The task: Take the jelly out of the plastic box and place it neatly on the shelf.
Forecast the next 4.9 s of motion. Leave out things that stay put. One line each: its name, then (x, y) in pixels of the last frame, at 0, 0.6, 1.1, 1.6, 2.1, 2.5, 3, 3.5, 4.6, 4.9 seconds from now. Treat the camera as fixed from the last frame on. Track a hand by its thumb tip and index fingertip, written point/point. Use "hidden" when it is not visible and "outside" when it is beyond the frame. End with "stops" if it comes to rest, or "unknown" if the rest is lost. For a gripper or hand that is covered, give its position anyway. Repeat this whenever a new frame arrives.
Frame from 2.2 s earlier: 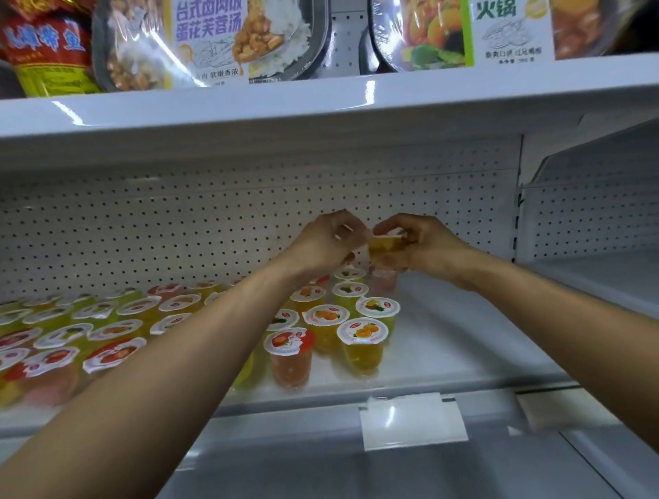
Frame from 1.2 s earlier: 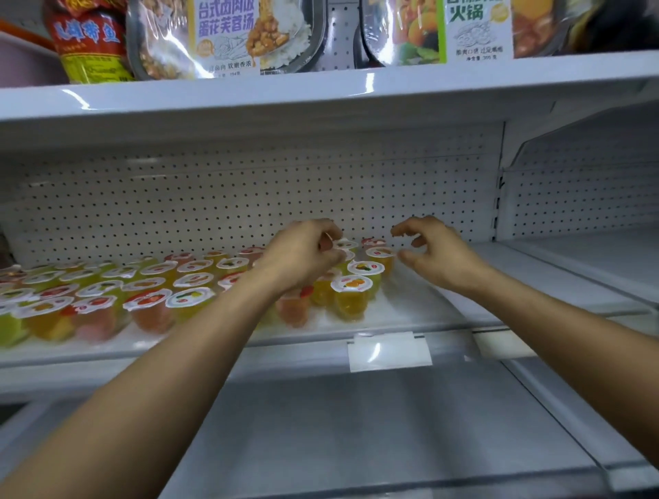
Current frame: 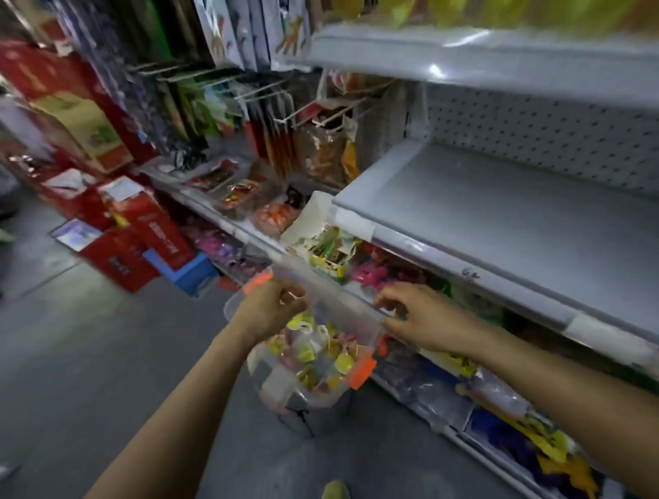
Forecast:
pink jelly cup: hidden hidden hidden (308, 327) (571, 413) hidden hidden hidden hidden hidden
green jelly cup: hidden (301, 343) (306, 352) (343, 329) outside hidden hidden hidden hidden hidden
left hand: (307, 301)/(303, 298) (286, 348)/(290, 337) (292, 356)/(299, 338) (320, 338)/(313, 324) (585, 417)/(563, 392) unknown
right hand: (379, 317)/(372, 305) (309, 344)/(307, 334) (311, 364)/(312, 348) (338, 336)/(339, 319) outside/(649, 410) unknown

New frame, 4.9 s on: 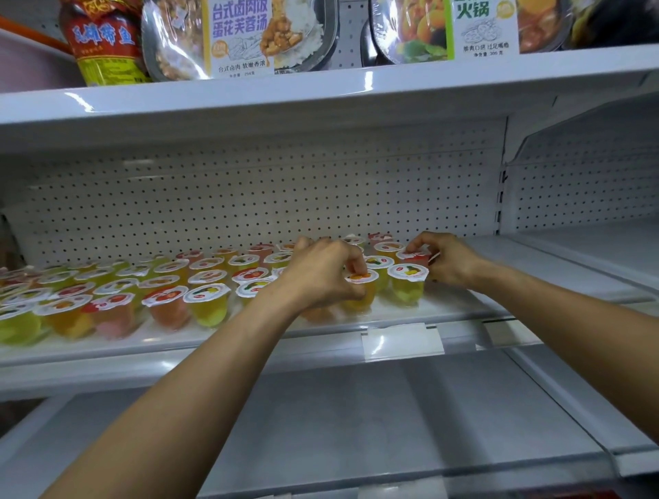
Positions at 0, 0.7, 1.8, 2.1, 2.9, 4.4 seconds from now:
left hand: (365, 287)/(363, 269) (378, 349)/(368, 325) outside outside outside outside
right hand: (411, 271)/(408, 258) (454, 327)/(434, 295) outside outside outside outside

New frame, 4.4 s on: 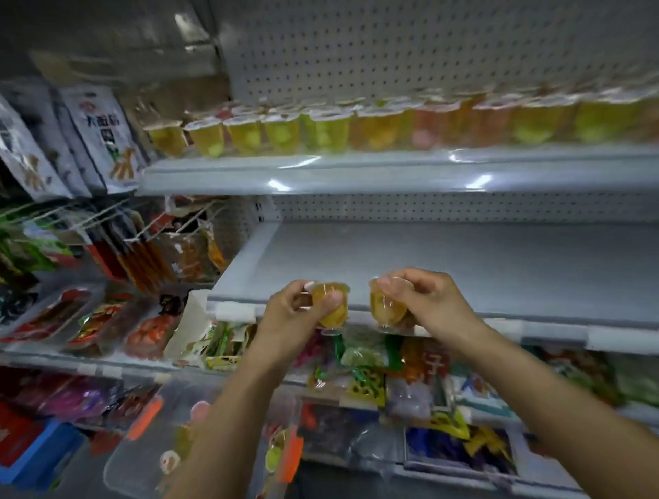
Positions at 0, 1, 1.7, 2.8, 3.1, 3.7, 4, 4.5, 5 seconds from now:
orange jelly cup: (388, 301) outside outside outside outside outside outside hidden hidden
orange jelly cup: (329, 305) outside outside outside outside outside outside stops
left hand: (341, 296)/(330, 291) outside outside outside outside outside outside outside (522, 295)/(473, 270)
right hand: (379, 281)/(376, 291) outside outside outside outside outside outside outside (594, 291)/(566, 262)

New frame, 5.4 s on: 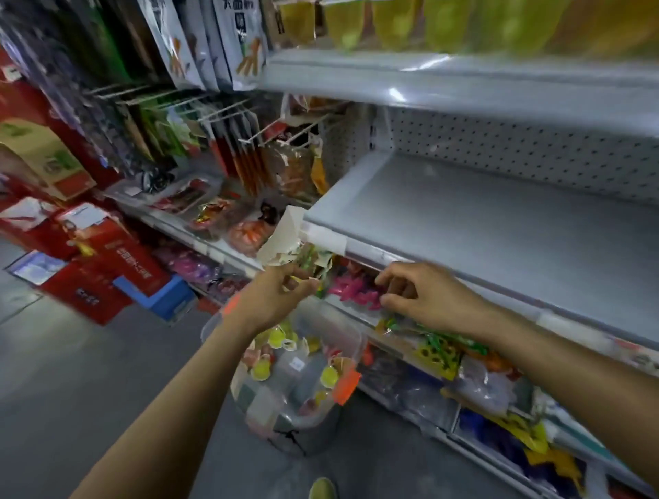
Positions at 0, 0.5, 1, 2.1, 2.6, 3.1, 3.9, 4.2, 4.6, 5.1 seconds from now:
orange jelly cup: hidden (297, 331) (306, 351) (473, 364) outside hidden hidden hidden hidden hidden
green jelly cup: hidden (281, 328) hidden (436, 372) outside hidden hidden hidden hidden hidden
left hand: (318, 282)/(311, 282) (278, 333)/(280, 324) (284, 335)/(295, 329) (459, 347)/(450, 368) unknown
right hand: (378, 299)/(374, 285) (309, 338)/(305, 334) (315, 369)/(311, 355) (466, 362)/(465, 355) outside unknown

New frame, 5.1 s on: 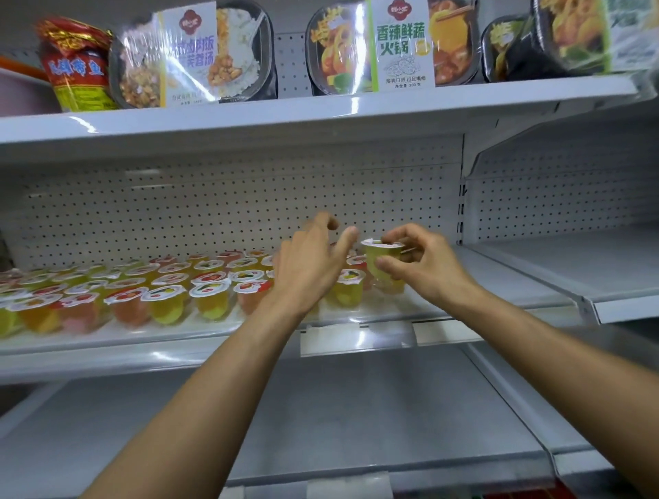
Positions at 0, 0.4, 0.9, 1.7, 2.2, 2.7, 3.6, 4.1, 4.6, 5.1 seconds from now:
green jelly cup: (382, 258) (382, 282) stops
left hand: (358, 228)/(336, 228) (360, 289)/(357, 262) (353, 290)/(350, 264) outside/(92, 463) outside outside outside outside outside outside/(189, 490)
right hand: (374, 260)/(380, 243) (372, 288)/(379, 270) (377, 291)/(380, 263) (155, 463)/(141, 428) outside outside outside outside outside outside

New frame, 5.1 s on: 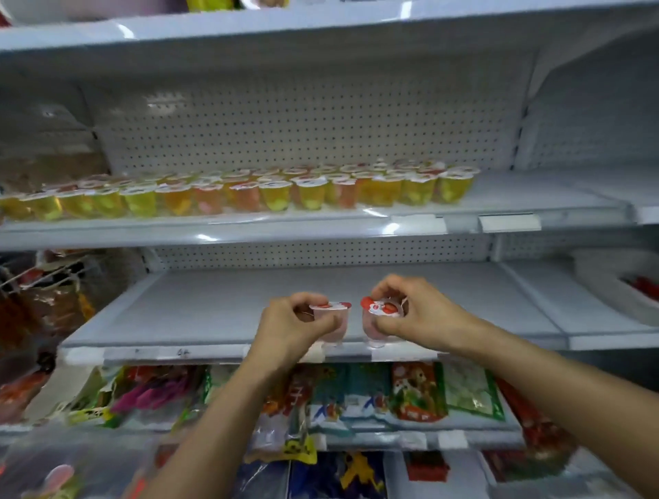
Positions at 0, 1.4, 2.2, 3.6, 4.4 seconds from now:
pink jelly cup: (380, 320) (461, 159) (465, 156) (465, 156) hidden
pink jelly cup: (329, 320) (411, 138) (474, 137) (515, 152) hidden
left hand: (339, 317)/(331, 301) (418, 130)/(412, 124) (469, 131)/(457, 129) (460, 199)/(441, 184) (131, 373)/(121, 370)
right hand: (370, 320)/(371, 303) (454, 160)/(452, 155) (468, 147)/(470, 128) (516, 198)/(511, 169) (190, 349)/(186, 324)

